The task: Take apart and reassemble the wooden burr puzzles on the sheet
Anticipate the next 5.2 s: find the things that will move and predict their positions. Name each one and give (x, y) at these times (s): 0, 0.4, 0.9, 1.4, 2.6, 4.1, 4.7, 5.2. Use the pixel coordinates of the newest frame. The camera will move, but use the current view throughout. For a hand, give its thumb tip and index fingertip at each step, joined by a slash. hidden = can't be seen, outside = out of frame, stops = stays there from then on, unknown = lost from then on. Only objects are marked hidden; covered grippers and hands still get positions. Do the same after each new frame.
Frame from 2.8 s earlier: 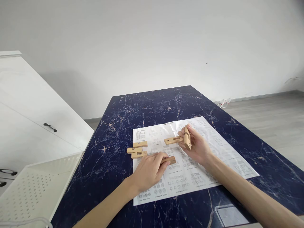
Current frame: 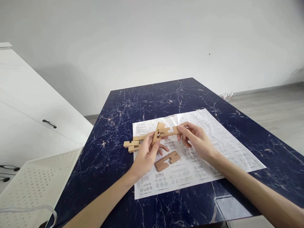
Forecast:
left hand: (161, 140)/(162, 133) (159, 140)/(157, 129) (160, 143)/(154, 127) (162, 146)/(153, 126) (164, 147)/(155, 125) (163, 146)/(153, 125) stops
right hand: (179, 126)/(179, 134) (175, 130)/(175, 135) (176, 129)/(175, 134) (175, 129)/(176, 134) (175, 131)/(175, 135) (174, 133)/(175, 136) stops

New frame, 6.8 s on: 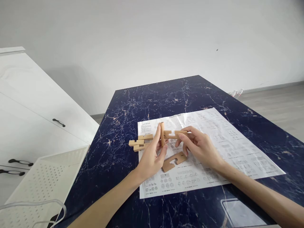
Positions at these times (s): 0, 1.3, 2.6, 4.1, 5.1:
light notched wooden slat marked 3: (174, 135) (175, 136) (176, 137) (169, 138) (171, 135)
light wooden slat with central slot: (162, 135) (163, 135) (166, 137) (170, 139) (174, 134)
left hand: (168, 146)/(158, 123) (168, 146)/(159, 124) (171, 149)/(161, 126) (174, 152)/(170, 128) (174, 155)/(173, 129)
right hand: (180, 134)/(178, 137) (177, 136)/(178, 141) (177, 138)/(176, 141) (173, 142)/(174, 148) (175, 140)/(176, 146)

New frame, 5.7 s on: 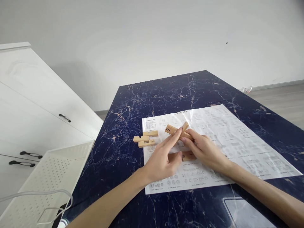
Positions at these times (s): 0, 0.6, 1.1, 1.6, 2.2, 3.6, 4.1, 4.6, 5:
light notched wooden slat marked 3: (178, 132) (174, 132) (172, 132) (173, 132) (173, 132) (171, 132) (171, 133) (175, 134) (176, 135)
light wooden slat with central slot: (182, 130) (177, 134) (177, 134) (177, 134) (177, 133) (174, 132) (174, 132) (176, 135) (175, 136)
darker notched wooden slat: (187, 156) (187, 156) (187, 156) (187, 156) (187, 156) (178, 156) (189, 131) (190, 128) (186, 131)
left hand: (180, 154)/(186, 127) (179, 149)/(180, 125) (177, 142)/(179, 132) (176, 141)/(179, 133) (174, 139)/(179, 132) (170, 134)/(174, 132) (172, 135)/(174, 132) (175, 137)/(178, 134) (176, 137)/(180, 135)
right hand: (182, 138)/(184, 144) (180, 139)/(185, 148) (178, 140)/(182, 149) (177, 141)/(182, 149) (175, 143)/(184, 150) (173, 160)/(177, 160) (195, 125)/(190, 143) (193, 127)/(187, 131) (190, 131)/(184, 135)

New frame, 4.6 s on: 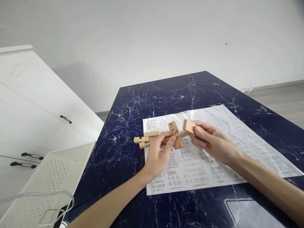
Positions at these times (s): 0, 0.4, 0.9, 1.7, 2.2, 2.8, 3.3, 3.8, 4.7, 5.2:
light notched wooden slat marked 3: (176, 134) (177, 135) (176, 136) (179, 139) (173, 133) (173, 133) (174, 133) (172, 132) (179, 140) (181, 146)
light wooden slat with central slot: (177, 135) (176, 136) (174, 136) (175, 137) (176, 131) (176, 134) (176, 135) (172, 132) (183, 144) (186, 147)
darker notched wooden slat: (191, 128) (187, 131) (185, 132) (186, 134) (197, 120) (193, 132) (191, 133) (182, 130) (175, 145) (175, 150)
left hand: (176, 137)/(179, 134) (177, 137)/(181, 135) (177, 137)/(179, 136) (178, 138)/(182, 139) (173, 133)/(176, 133) (173, 136)/(176, 133) (175, 137)/(178, 135) (171, 135)/(173, 132) (184, 151)/(175, 123) (191, 158)/(181, 131)
right hand: (194, 128)/(188, 131) (191, 131)/(185, 135) (191, 128)/(190, 139) (190, 129)/(182, 131) (197, 123)/(189, 124) (193, 125)/(186, 122) (195, 122)/(201, 136) (189, 129)/(184, 134) (183, 142)/(183, 150) (184, 144)/(184, 151)

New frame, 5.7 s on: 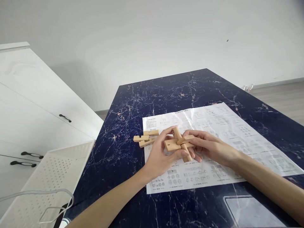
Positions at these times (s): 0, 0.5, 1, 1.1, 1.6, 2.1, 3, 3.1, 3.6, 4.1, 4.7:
light notched wooden slat marked 3: (182, 143) (190, 109) (217, 101) (220, 100) (225, 104) (229, 108) stops
light wooden slat with central slot: (184, 140) (188, 113) (218, 98) (222, 98) (229, 101) (235, 108) stops
darker notched wooden slat: (174, 144) (195, 108) (212, 103) (216, 102) (221, 102) (224, 107) stops
bunch of notched wooden puzzle sticks: (145, 138) (145, 138) (145, 138) (145, 138) (145, 138) (145, 138) (149, 135) (149, 135) (149, 134) (173, 148) (173, 151)
left hand: (190, 154)/(178, 129) (178, 138)/(176, 129) (179, 139)/(179, 139) (179, 140)/(179, 140) (180, 142)/(181, 144) (181, 144)/(183, 147) (160, 145)/(151, 130) (158, 150)/(152, 130) (157, 142)/(150, 130) (183, 162)/(173, 146) (182, 176)/(180, 138)
right hand: (186, 138)/(186, 147) (198, 116)/(193, 120) (218, 104)/(214, 109) (221, 103)/(217, 109) (216, 104)/(215, 110) (211, 103)/(207, 114) (186, 128)/(188, 135) (186, 128)/(188, 135) (184, 129)/(187, 136) (184, 130)/(186, 136) (180, 143)/(182, 145)

